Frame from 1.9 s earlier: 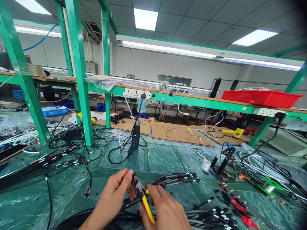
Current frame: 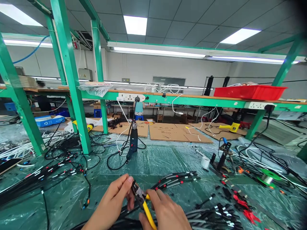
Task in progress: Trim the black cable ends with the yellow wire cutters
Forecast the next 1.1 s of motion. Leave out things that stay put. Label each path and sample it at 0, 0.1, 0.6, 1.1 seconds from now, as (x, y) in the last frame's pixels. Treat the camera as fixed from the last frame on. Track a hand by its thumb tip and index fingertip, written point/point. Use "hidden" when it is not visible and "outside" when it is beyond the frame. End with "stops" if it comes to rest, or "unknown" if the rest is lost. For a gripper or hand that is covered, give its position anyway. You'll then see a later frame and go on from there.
left hand: (134, 177)/(133, 194) (135, 178)/(134, 195) (139, 179)/(141, 192) (139, 179)/(143, 191)
right hand: (147, 217)/(144, 198) (147, 216)/(144, 203) (143, 221)/(146, 221) (146, 217)/(143, 224)

